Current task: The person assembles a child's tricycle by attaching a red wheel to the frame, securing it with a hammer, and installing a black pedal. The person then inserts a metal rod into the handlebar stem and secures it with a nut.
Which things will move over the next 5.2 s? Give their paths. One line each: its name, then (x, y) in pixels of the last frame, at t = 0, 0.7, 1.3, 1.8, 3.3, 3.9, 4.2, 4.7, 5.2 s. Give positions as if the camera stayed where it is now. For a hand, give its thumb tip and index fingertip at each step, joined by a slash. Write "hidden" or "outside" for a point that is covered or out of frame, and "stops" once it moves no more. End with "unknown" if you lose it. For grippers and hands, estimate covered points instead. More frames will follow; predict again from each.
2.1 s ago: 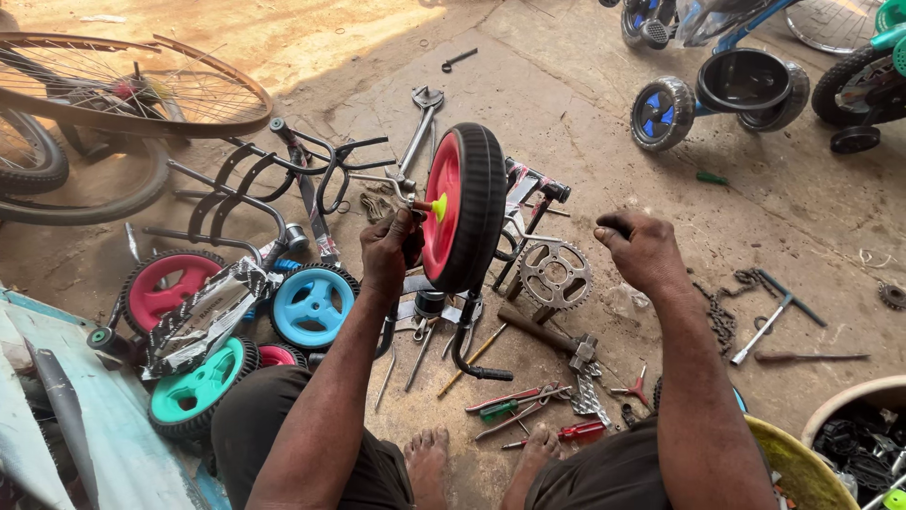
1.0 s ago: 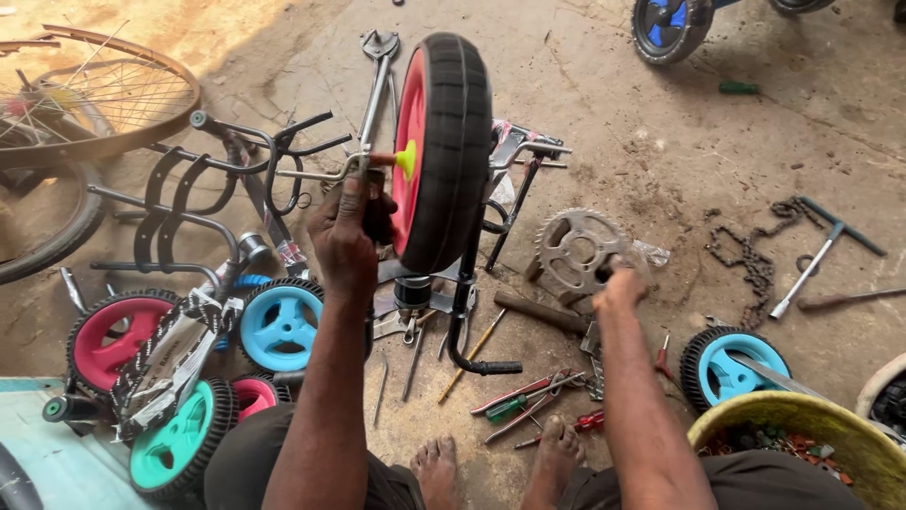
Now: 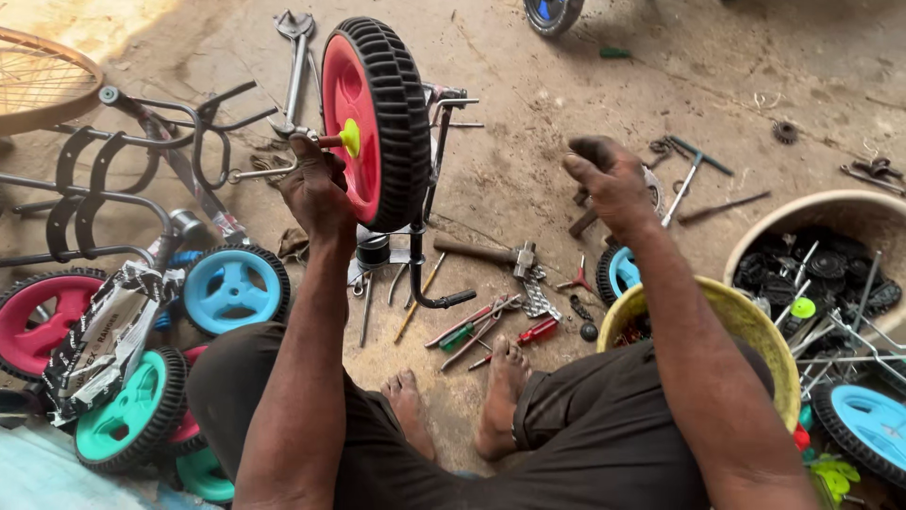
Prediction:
tricycle frame with red wheel: (375, 130) (491, 161) (361, 176) (464, 225) stops
round black plastic pedal: hidden hidden hidden hidden hidden (850, 299) (679, 314) (633, 326) (628, 325)
left hand: (299, 141)/(346, 149) (415, 146)/(452, 162) (299, 177)/(337, 186) (312, 159)/(284, 147) (673, 311)/(668, 312) (670, 290)/(663, 290) (686, 315)/(672, 306) (647, 323)/(632, 311) (643, 322)/(626, 309)
right hand: (571, 165)/(573, 146) (522, 205)/(520, 178) (443, 213)/(442, 199) (569, 211)/(562, 180) (785, 300)/(832, 299) (831, 302)/(850, 298) (675, 326)/(694, 315) (702, 391)/(706, 389) (689, 349)/(682, 347)

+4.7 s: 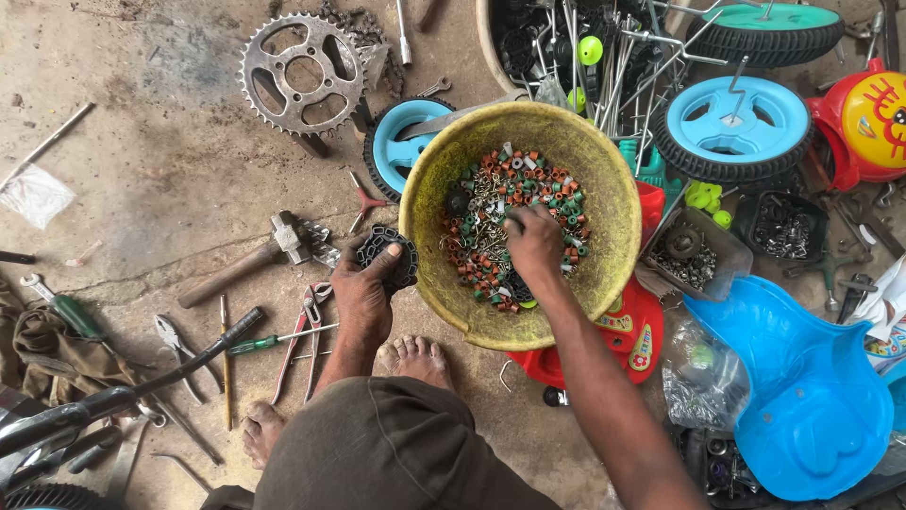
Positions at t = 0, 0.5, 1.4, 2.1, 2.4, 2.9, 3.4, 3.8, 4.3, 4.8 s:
round black plastic pedal: (386, 258) (384, 258) (390, 259) (399, 258) (398, 256) (367, 260) (151, 416) outside (12, 456) (63, 441)
round black plastic pedal: (518, 288) (518, 288) (518, 288) hidden hidden hidden hidden hidden outside outside
left hand: (394, 249)/(378, 234) (391, 247)/(374, 233) (397, 251)/(380, 237) (408, 249)/(389, 235) (408, 249)/(388, 234) (377, 253)/(359, 236) (159, 428)/(118, 371) outside outside outside
right hand: (508, 224)/(511, 217) (475, 186)/(469, 188) (518, 214)/(520, 211) (496, 272)/(488, 268) (504, 265)/(501, 259) (487, 254)/(487, 257) (532, 202)/(518, 204) outside (20, 451)/(50, 417) (28, 383)/(40, 367)

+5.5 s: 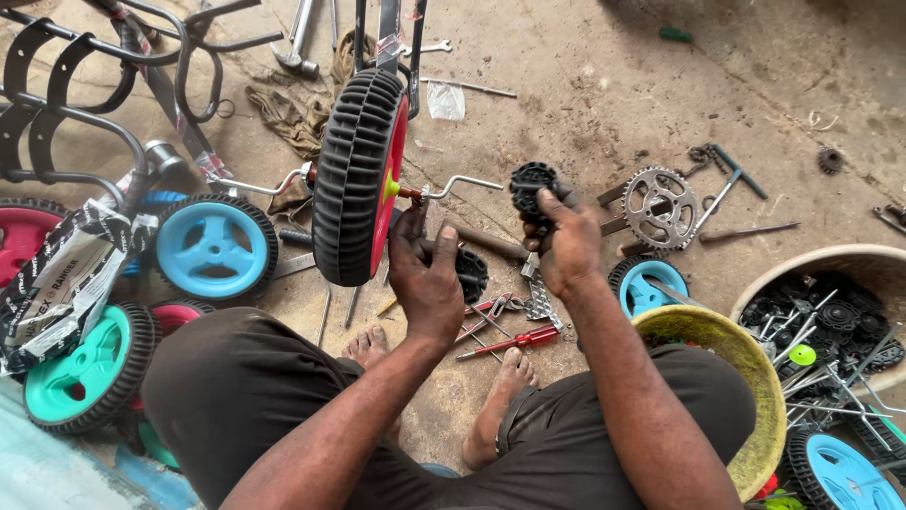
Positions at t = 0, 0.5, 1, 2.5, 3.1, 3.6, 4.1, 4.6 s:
tricycle frame with red wheel: (361, 176) (366, 166) (396, 149) stops
round black plastic pedal: (470, 273) (476, 270) (484, 284) hidden (453, 164) stops
round black plastic pedal: (534, 191) (497, 177) (495, 178) (499, 176) (507, 174) (512, 174) stops
small silver nut: hidden hidden hidden (580, 204) (538, 186) (540, 190) (534, 187) (531, 182)
left hand: (453, 231)/(419, 208) (468, 229)/(409, 181) (501, 283)/(486, 266) (501, 170)/(503, 161) (505, 169)/(508, 160) (508, 169)/(516, 163) stops
right hand: (546, 193)/(541, 182) (514, 194)/(503, 185) (514, 179)/(508, 189) (583, 212)/(581, 197) (544, 194)/(544, 183) (544, 196)/(542, 182) (539, 193)/(539, 184) (528, 188)/(535, 196)

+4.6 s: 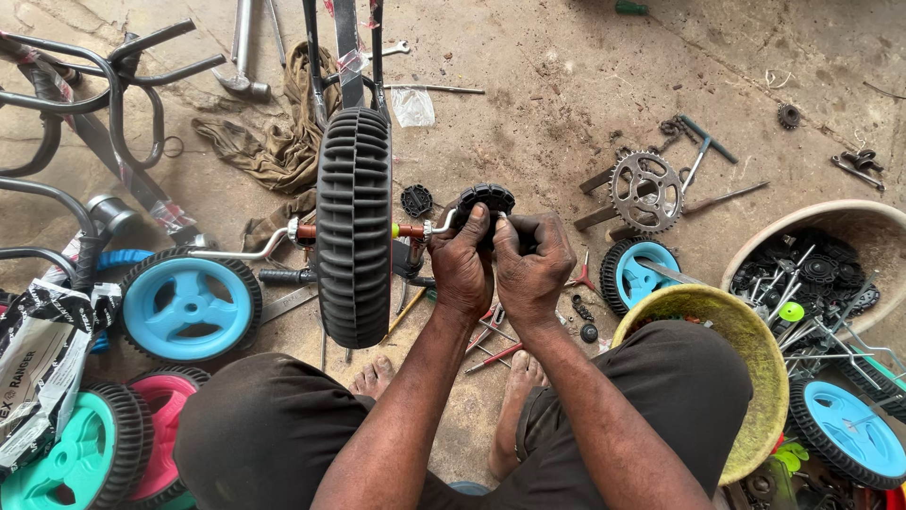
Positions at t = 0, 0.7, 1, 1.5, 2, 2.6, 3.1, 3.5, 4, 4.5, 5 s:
right hand: (501, 222)/(509, 229) (496, 222)/(505, 225) (502, 223)/(505, 219) (504, 220)/(511, 221) (504, 218)/(512, 223) (504, 216)/(514, 216) (495, 226)/(502, 211) (498, 221)/(507, 224) (499, 220)/(504, 220) stops

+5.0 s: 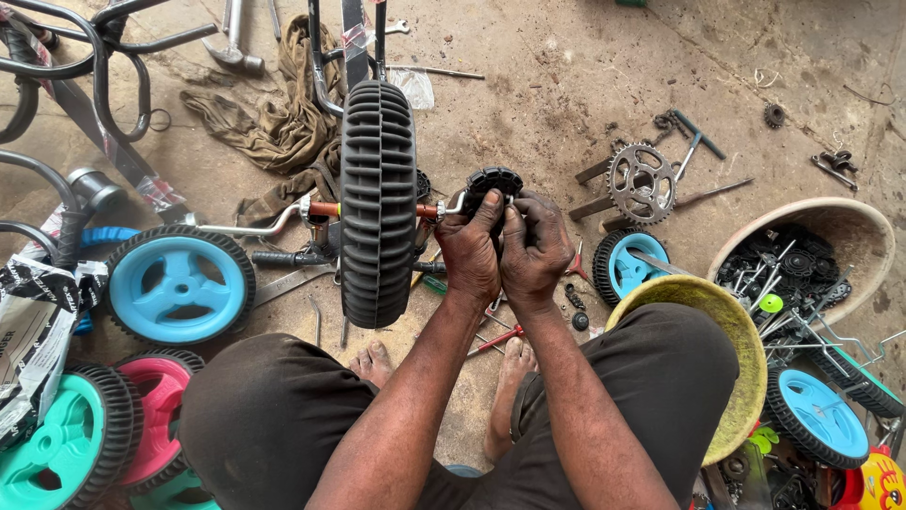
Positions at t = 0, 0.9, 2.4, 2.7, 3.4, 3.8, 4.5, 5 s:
tricycle frame with red wheel: (378, 203) (378, 203) (365, 194) (351, 189) (329, 164) (325, 190) (484, 151) (486, 129)
round black plastic pedal: (493, 191) (492, 190) (488, 198) (476, 200) (683, 3) stops
left hand: (492, 195)/(496, 192) (500, 195)/(495, 192) (501, 200)/(493, 190) (485, 190)/(475, 185) (344, 258)/(302, 232) (302, 171)/(286, 190) (436, 204)/(391, 204) (458, 218)/(438, 240)
right hand: (510, 210)/(515, 204) (514, 204)/(521, 199) (545, 217)/(545, 210) (548, 211)/(546, 206) (423, 263)/(428, 233) (379, 234)/(389, 222) (489, 173)/(494, 153) (463, 149)/(478, 125)

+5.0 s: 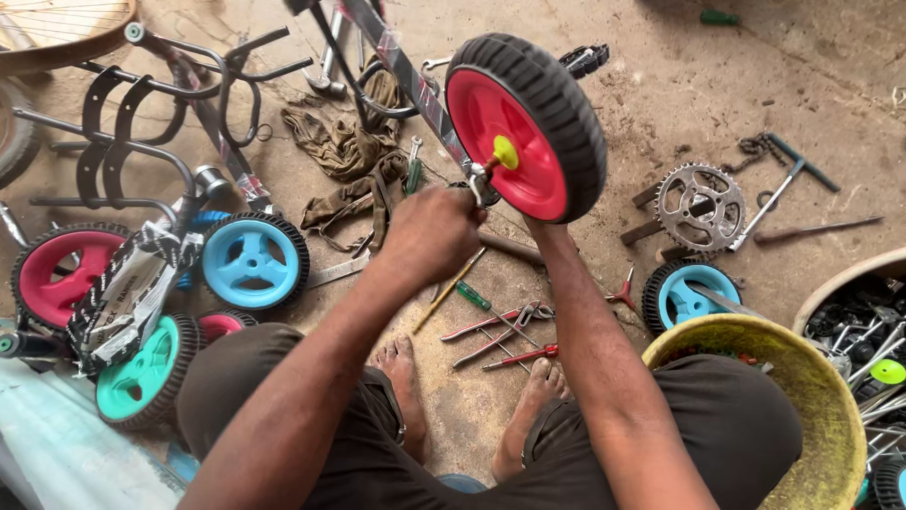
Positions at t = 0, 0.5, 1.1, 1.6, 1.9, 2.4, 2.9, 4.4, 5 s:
tricycle frame with red wheel: (510, 135) (500, 119) (525, 141) (508, 106) (509, 100) (499, 105) (508, 107) stops
round black plastic pedal: hidden hidden (473, 199) (493, 218) (505, 230) (504, 233) (470, 251) (463, 241) (454, 254)
left hand: (481, 206)/(466, 228) (478, 205)/(469, 212) (471, 198)/(459, 204) (477, 182)/(464, 199) (471, 187)/(457, 203) (473, 166)/(478, 178) (500, 191)/(496, 203) (498, 193)/(488, 206) (495, 197)/(485, 209)
right hand: (510, 168)/(525, 148) (522, 186)/(521, 194) (474, 214)/(481, 210) (483, 228)/(495, 216) (508, 231)/(514, 227) (514, 251)/(516, 226) (482, 269)/(484, 248) (455, 251)/(468, 246) (451, 261)/(465, 256)

